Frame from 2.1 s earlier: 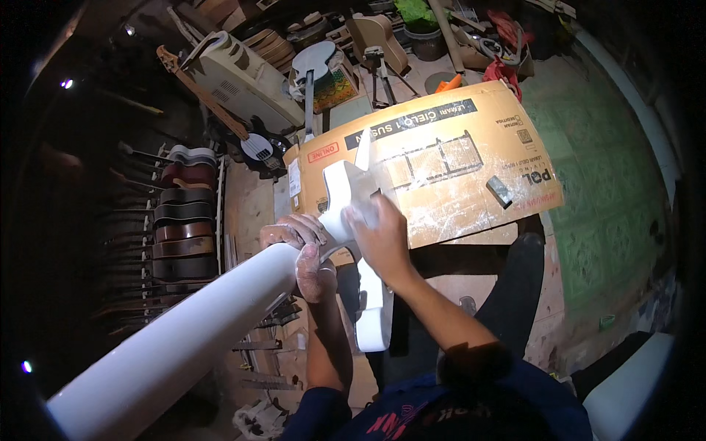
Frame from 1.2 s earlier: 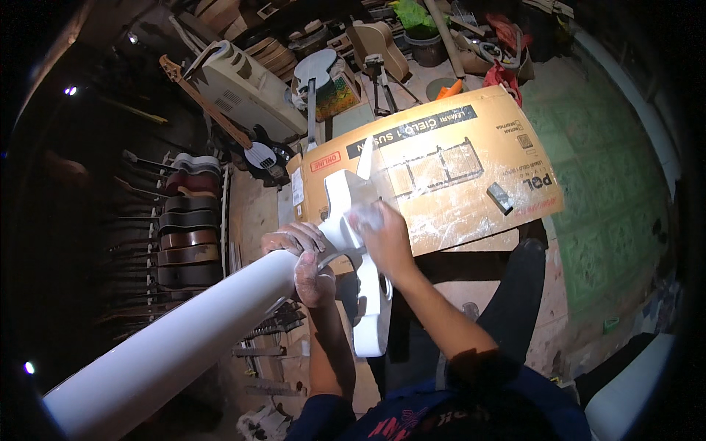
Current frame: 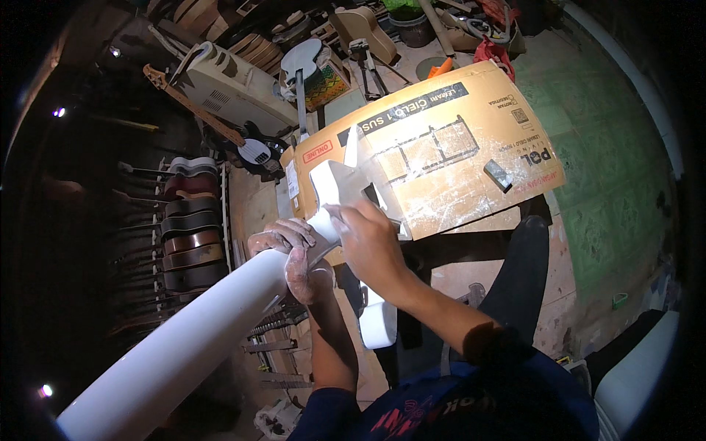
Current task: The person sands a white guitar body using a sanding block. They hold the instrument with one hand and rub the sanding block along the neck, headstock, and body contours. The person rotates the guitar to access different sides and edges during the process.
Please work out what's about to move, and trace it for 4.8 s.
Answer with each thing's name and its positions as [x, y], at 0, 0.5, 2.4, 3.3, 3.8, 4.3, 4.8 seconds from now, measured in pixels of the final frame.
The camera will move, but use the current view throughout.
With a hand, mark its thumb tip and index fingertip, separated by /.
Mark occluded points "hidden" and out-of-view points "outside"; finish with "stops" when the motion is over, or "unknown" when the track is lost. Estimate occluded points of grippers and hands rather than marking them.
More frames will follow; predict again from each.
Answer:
grey folded sandpaper pad: [334, 212] [324, 220] [344, 235] [348, 217] [340, 198] [357, 233] [353, 219]
left hand: [303, 251]/[283, 246] [290, 259]/[272, 253] [288, 255]/[271, 249] [292, 256]/[272, 252] [292, 264]/[274, 259] [298, 265]/[280, 262] [307, 265]/[287, 261]
right hand: [342, 226]/[334, 211] [336, 236]/[324, 215] [342, 235]/[343, 227] [339, 229]/[352, 219] [329, 217]/[345, 209] [340, 232]/[358, 226] [343, 226]/[362, 222]

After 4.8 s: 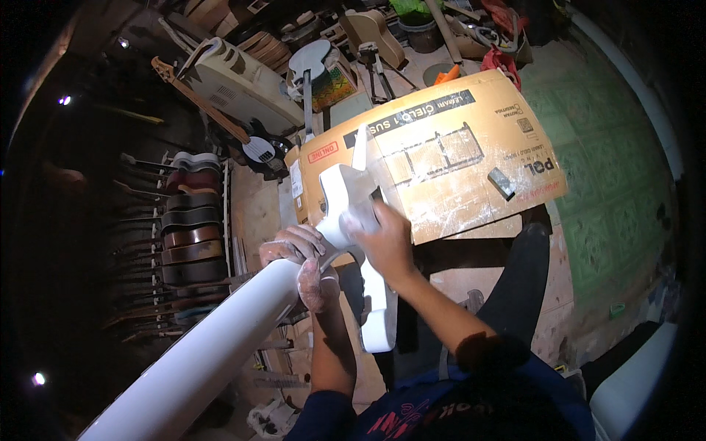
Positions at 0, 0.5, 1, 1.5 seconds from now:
grey folded sandpaper pad: [361, 219] [351, 211] [366, 233] [359, 226]
left hand: [317, 262]/[296, 258] [316, 265]/[295, 260] [311, 265]/[290, 254] [304, 272]/[284, 264]

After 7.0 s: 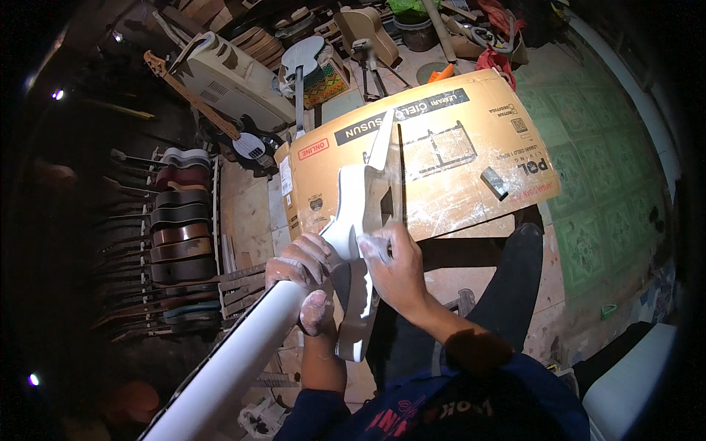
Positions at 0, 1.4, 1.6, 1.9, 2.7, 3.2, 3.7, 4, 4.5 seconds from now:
white electric guitar: [343, 235] [342, 236] [337, 234] [340, 233] [339, 232] [343, 227] [332, 220] [316, 235] [320, 276]
grey folded sandpaper pad: [375, 247] [376, 232] [370, 211] [372, 229] [364, 210] [373, 238] [371, 259] [414, 270] [396, 274]
left hand: [325, 297]/[304, 281] [326, 294]/[304, 280] [325, 291]/[303, 276] [322, 283]/[300, 269] [327, 267]/[304, 254] [324, 255]/[302, 245] [300, 238]/[284, 230] [272, 257]/[257, 244] [292, 359]/[245, 345]
right hand: [368, 239]/[380, 233] [362, 225]/[373, 223] [358, 218]/[369, 214] [359, 229]/[371, 229] [353, 209]/[367, 207] [369, 232]/[381, 226] [376, 276]/[373, 256] [407, 278]/[406, 266] [392, 279]/[392, 264]

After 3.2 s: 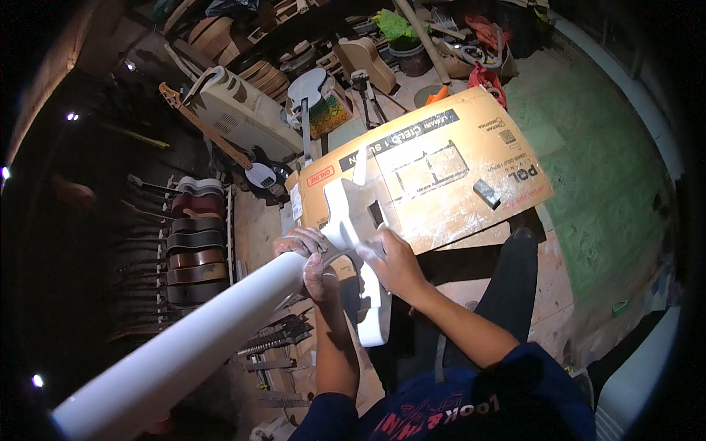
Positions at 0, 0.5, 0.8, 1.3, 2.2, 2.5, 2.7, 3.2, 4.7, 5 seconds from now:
white electric guitar: [339, 232] [331, 228] [319, 242] [323, 275] [319, 275] [319, 272] [316, 277] [319, 272] [338, 256] [344, 255]
grey folded sandpaper pad: [371, 247] [370, 265] [408, 274] [391, 276] [343, 286] [348, 285] [326, 273] [338, 270] [353, 258] [357, 254]
left hand: [324, 254]/[307, 248] [305, 243]/[292, 238] [282, 259]/[270, 250] [299, 347]/[258, 333] [307, 374]/[280, 361] [309, 370]/[280, 359] [311, 367]/[281, 354] [312, 369]/[282, 356] [333, 360]/[294, 344] [339, 363]/[296, 345]
right hand: [367, 242]/[377, 237] [374, 280]/[371, 263] [402, 281]/[402, 271] [388, 281]/[388, 269] [351, 298]/[336, 285] [350, 298]/[337, 285] [341, 288]/[330, 275] [348, 279]/[338, 268] [360, 269]/[350, 256] [360, 265]/[352, 255]

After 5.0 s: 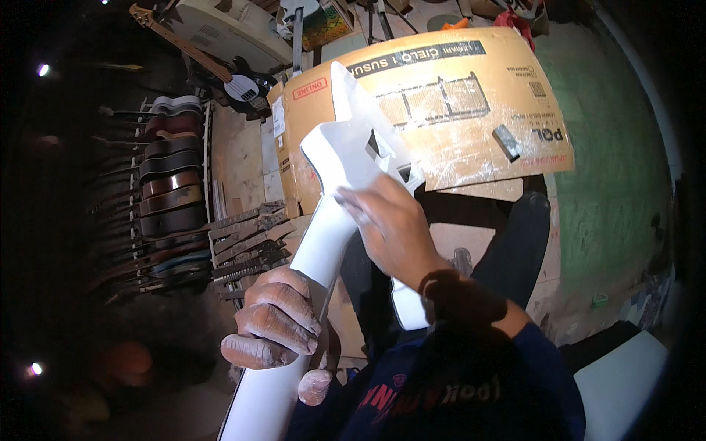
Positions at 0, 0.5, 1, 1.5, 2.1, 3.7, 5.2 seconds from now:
white electric guitar: [332, 214] [329, 210] [330, 210] [332, 209] [354, 203] [360, 171] [291, 156]
grey folded sandpaper pad: [345, 200] [368, 225] [343, 190] [382, 203] [405, 199] [434, 235] [449, 217]
left hand: [326, 388]/[263, 361] [326, 381]/[264, 358] [324, 385]/[272, 362] [327, 400]/[287, 368] [345, 392]/[308, 363] [287, 283]/[254, 232] [302, 164]/[306, 156]
right hand: [350, 215]/[339, 200] [367, 222]/[357, 211] [356, 203]/[345, 192] [371, 204]/[379, 192] [384, 187]/[397, 181] [427, 243]/[423, 231] [449, 213]/[448, 212]

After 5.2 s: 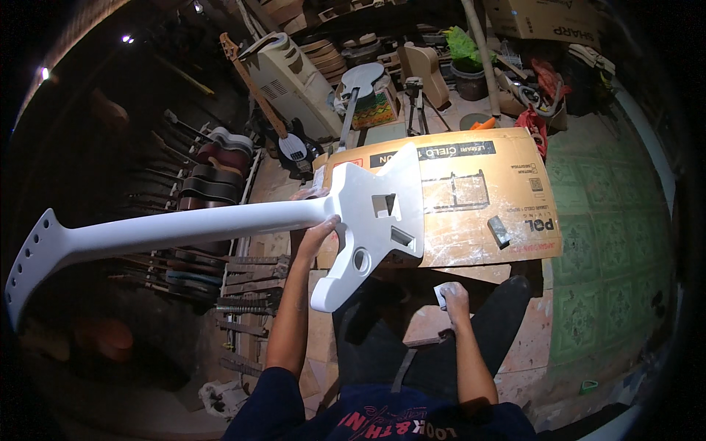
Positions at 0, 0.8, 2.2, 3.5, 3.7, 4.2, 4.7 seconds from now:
white electric guitar: [327, 211] [329, 211] [322, 224] [313, 211] [312, 211] [347, 208] [465, 204]
grey folded sandpaper pad: [442, 293] [446, 290] [445, 286] [365, 238] [358, 265] [494, 278] [425, 331]
left hand: [333, 219]/[337, 214] [335, 224]/[340, 221] [259, 253]/[255, 236] [269, 233]/[271, 208] [268, 227]/[272, 203] [261, 211]/[294, 182] [503, 215]/[489, 151]
right hand: [442, 290]/[442, 289] [437, 291]/[447, 288] [433, 295]/[442, 281] [377, 251]/[357, 240] [371, 284]/[351, 273] [476, 287]/[486, 264] [423, 332]/[426, 318]

